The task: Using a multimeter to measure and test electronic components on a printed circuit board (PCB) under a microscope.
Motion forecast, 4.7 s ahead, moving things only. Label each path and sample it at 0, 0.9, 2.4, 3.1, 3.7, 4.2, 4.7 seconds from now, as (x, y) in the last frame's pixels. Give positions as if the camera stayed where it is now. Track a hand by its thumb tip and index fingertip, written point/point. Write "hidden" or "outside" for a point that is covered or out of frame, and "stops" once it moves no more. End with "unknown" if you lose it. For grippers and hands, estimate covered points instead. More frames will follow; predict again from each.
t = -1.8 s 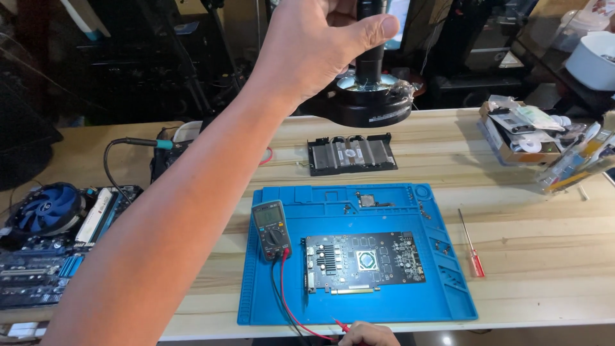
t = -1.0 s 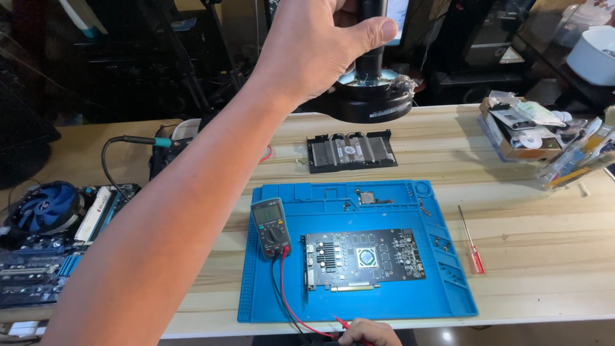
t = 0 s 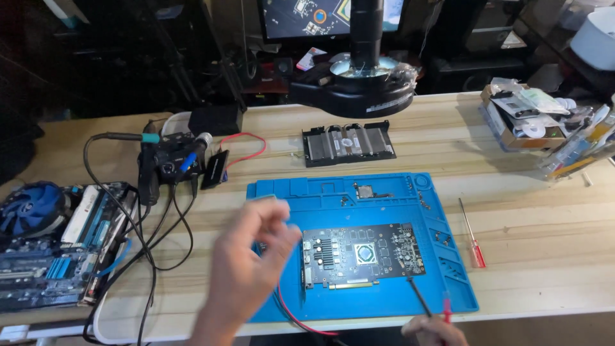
black graphics card PCB: (362, 255) (364, 251) (385, 242) (381, 240) stops
red multimeter probe: (447, 311) (450, 273) (468, 271) (465, 266) stops
black multimeter probe: (421, 299) (438, 249) (462, 244) (455, 241) stops
left hand: (293, 229)/(289, 212) (312, 282)/(304, 254) (335, 267)/(327, 241) (329, 262)/(322, 240) stops
right hand: (428, 324)/(413, 317) (410, 284)/(428, 256) (425, 277)/(451, 250) (420, 275)/(447, 247) stops

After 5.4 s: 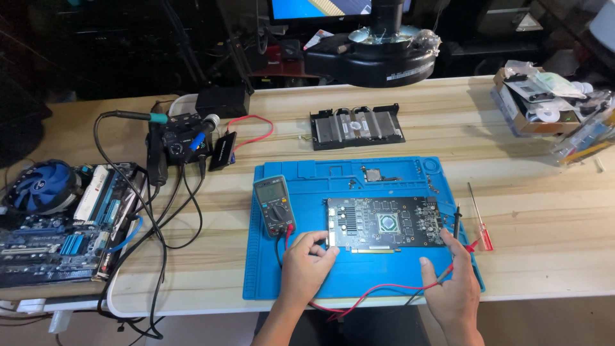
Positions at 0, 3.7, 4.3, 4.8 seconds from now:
red multimeter probe: (468, 250) hidden hidden (464, 226)
black multimeter probe: (456, 224) hidden hidden (292, 243)
digital microscope with ring light: (385, 19) outside stops
left hand: (335, 249)/(327, 233) outside unknown

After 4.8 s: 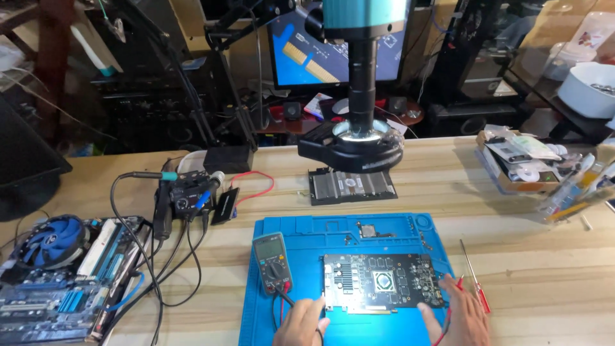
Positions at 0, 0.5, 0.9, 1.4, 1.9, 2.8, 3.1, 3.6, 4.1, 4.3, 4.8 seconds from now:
red multimeter probe: (459, 286) (454, 288) (455, 289) (455, 288) (404, 319) (381, 319) stops
black multimeter probe: (291, 303) (300, 303) (299, 301) (301, 303) (302, 311) (299, 298) stops
left hand: (327, 328)/(325, 300) (331, 323)/(327, 293) (328, 314)/(331, 291) (327, 317)/(330, 289) (301, 318)/(308, 295) (309, 299)/(306, 288) (306, 295)/(311, 292) stops
right hand: (421, 305)/(442, 281) (415, 309)/(434, 287) (419, 313)/(437, 287) (420, 313)/(436, 283) (397, 319)/(387, 296) (365, 314)/(364, 311) stops

